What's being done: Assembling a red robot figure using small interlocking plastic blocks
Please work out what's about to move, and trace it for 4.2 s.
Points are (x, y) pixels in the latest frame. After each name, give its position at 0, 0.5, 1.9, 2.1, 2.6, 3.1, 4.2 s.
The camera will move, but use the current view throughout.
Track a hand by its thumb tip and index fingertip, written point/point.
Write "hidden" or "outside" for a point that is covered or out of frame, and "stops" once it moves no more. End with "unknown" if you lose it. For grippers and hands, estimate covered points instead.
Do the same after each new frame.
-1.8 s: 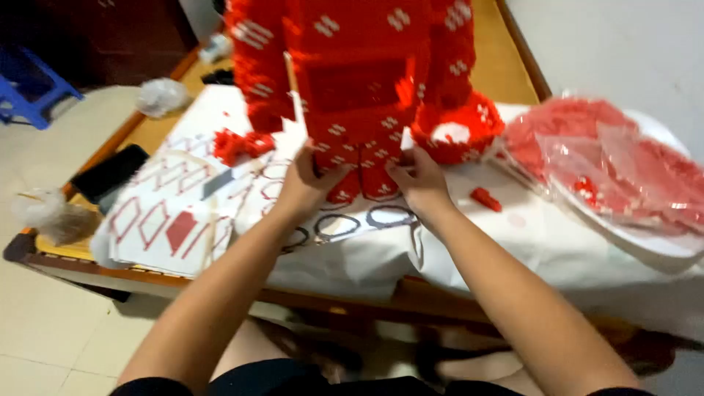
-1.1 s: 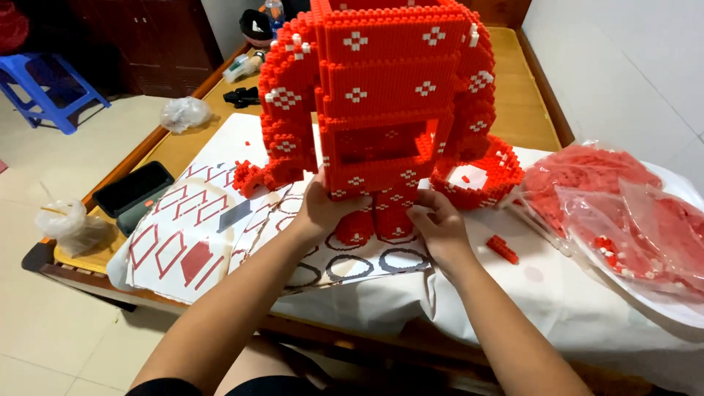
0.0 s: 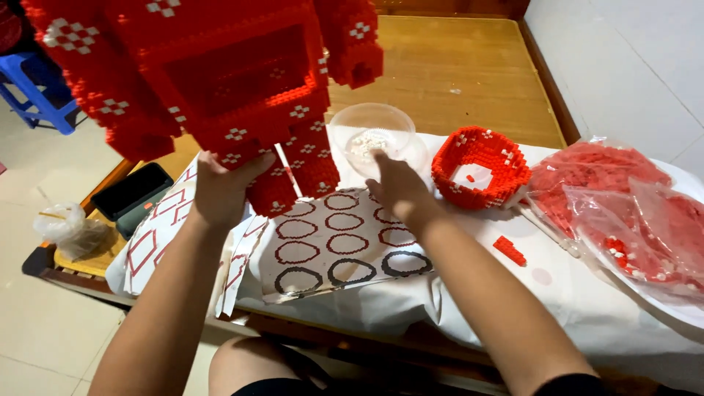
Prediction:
red block robot body: (233, 55) (274, 36) (235, 54) (247, 71) (324, 102) (339, 106) (359, 115)
clear plastic bowl of white blocks: (372, 136) (386, 154) (418, 153) (439, 177) (616, 136) (682, 169) (688, 291)
left hand: (288, 155)/(266, 131) (301, 116)/(268, 80) (284, 141)/(263, 123) (292, 167)/(274, 144) (342, 189)/(329, 163) (340, 196)/(320, 163) (484, 216)/(487, 174)
right hand: (369, 180)/(373, 156) (401, 201)/(406, 194) (407, 200)/(410, 194) (424, 223)/(428, 214) (620, 187)/(627, 180) (681, 235)/(687, 226) (698, 389)/outside

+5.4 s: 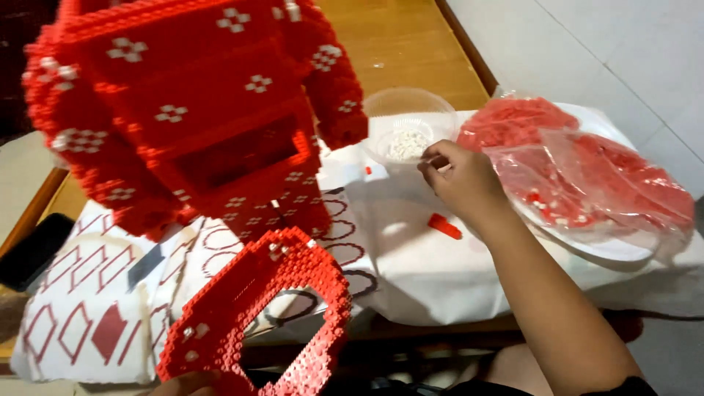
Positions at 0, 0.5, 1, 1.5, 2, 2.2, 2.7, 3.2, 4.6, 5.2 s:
clear plastic bowl of white blocks: (407, 129) (382, 152) stops
right hand: (426, 169)/(426, 160) (433, 183)/(432, 146) outside outside outside outside outside outside outside outside

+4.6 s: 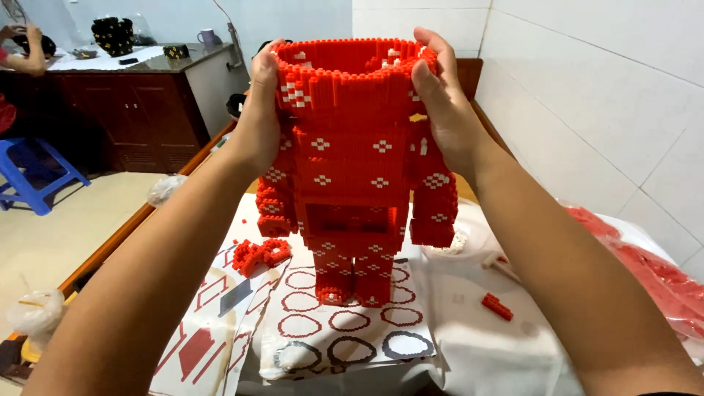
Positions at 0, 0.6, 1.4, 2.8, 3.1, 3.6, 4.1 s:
left hand: (261, 57)/(284, 41) (263, 48)/(306, 45) (272, 51)/(305, 92) (280, 48)/(305, 63) (282, 51)/(306, 65) (282, 50)/(307, 63) (296, 55)/(329, 46)
right hand: (421, 63)/(414, 33) (420, 70)/(410, 49) (410, 74)/(410, 61) (417, 54)/(413, 85) (417, 58)/(418, 87) (413, 54)/(422, 87) (409, 52)/(375, 61)

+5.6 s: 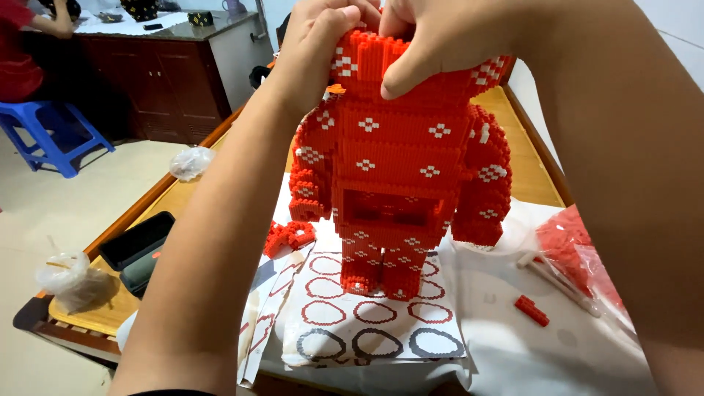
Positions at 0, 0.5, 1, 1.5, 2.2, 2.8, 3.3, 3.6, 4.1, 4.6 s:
red block robot body: (394, 191) (394, 191) (394, 191) (394, 191) (386, 205) (425, 194) (411, 214) (403, 215) (425, 236) (420, 231)
red bowl-shaped block head piece: (412, 57) (411, 59) (411, 60) (415, 57) (407, 59) (468, 11) (451, 63) (438, 66) (470, 80) (450, 72)
left hand: (352, 19)/(384, 33) (349, 16)/(379, 34) (348, 18)/(382, 35) (293, 248)/(282, 204) (436, 265)/(326, 227) (386, 208)/(371, 151) (384, 185)/(374, 162) (359, 187)/(355, 174) (391, 204)/(377, 158) (406, 175)/(400, 132)
right hand: (389, 92)/(393, 75) (385, 91)/(385, 80) (390, 94)/(384, 79) (660, 45)/(605, 56) (472, 181)/(472, 157) (450, 262)/(445, 208) (421, 279)/(455, 190) (418, 289)/(455, 213) (590, 100)/(543, 50) (538, 32)/(556, 93)

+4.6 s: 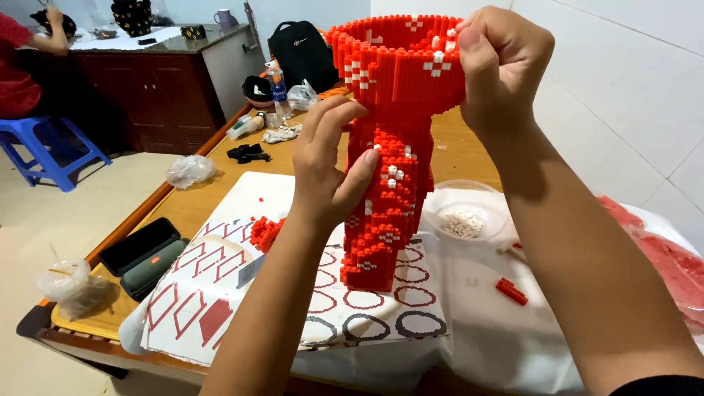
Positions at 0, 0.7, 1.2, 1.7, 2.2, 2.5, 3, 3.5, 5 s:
red block robot body: (385, 195) (384, 194) (385, 194) (388, 195) (384, 191) (384, 191) (384, 191) (384, 191) (373, 181)
red bowl-shaped block head piece: (405, 61) (400, 55) (388, 58) (391, 61) (393, 60) (391, 60) (390, 61) (391, 62) (376, 55)
left hand: (369, 146)/(364, 111) (363, 152)/(340, 115) (363, 153)/(339, 123) (365, 155)/(346, 114) (323, 40)/(354, 44) (323, 45)/(344, 53) (324, 40)/(342, 55) (323, 45)/(343, 55) (391, 183)/(316, 166)
right hand: (467, 23)/(491, 74) (477, 13)/(470, 60) (454, 25)/(465, 71) (454, 29)/(469, 74) (450, 26)/(473, 74) (449, 33)/(469, 71) (449, 33)/(468, 77) (446, 35)/(460, 74) (464, 146)/(429, 122)

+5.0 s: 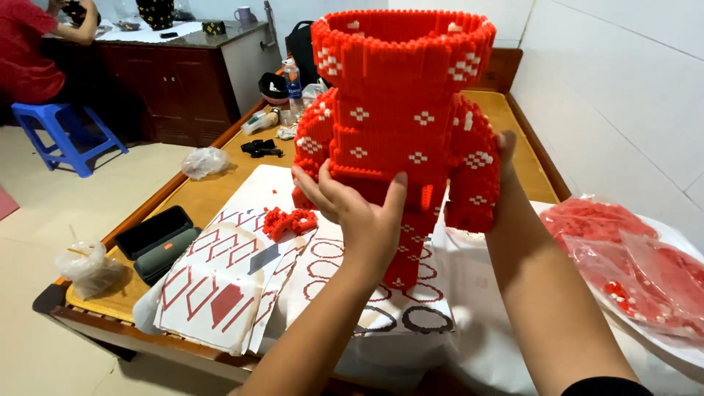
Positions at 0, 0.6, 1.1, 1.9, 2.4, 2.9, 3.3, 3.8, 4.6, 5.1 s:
red block robot body: (391, 176) (390, 181) (390, 181) (390, 181) (389, 184) (397, 176) (403, 195) (399, 196) (387, 188) (387, 188)
red bowl-shaped block head piece: (401, 52) (411, 57) (406, 57) (408, 55) (405, 56) (399, 40) (422, 68) (424, 64) (406, 60) (393, 66)
left hand: (408, 179)/(334, 160) (297, 84)/(309, 40) (334, 77)/(358, 40) (313, 59)/(356, 32) (340, 158)/(330, 115) (369, 175)/(321, 142) (394, 211)/(353, 178) (413, 211)/(364, 179) (322, 45)/(363, 37) (329, 56)/(356, 54)
right hand: (482, 147)/(448, 121) (535, 112)/(493, 93) (459, 87)/(452, 47) (462, 126)/(466, 28) (443, 168)/(477, 124) (457, 116)/(448, 89) (452, 116)/(442, 108) (422, 119)/(418, 113) (559, 65)/(559, 45) (437, 56)/(420, 54)

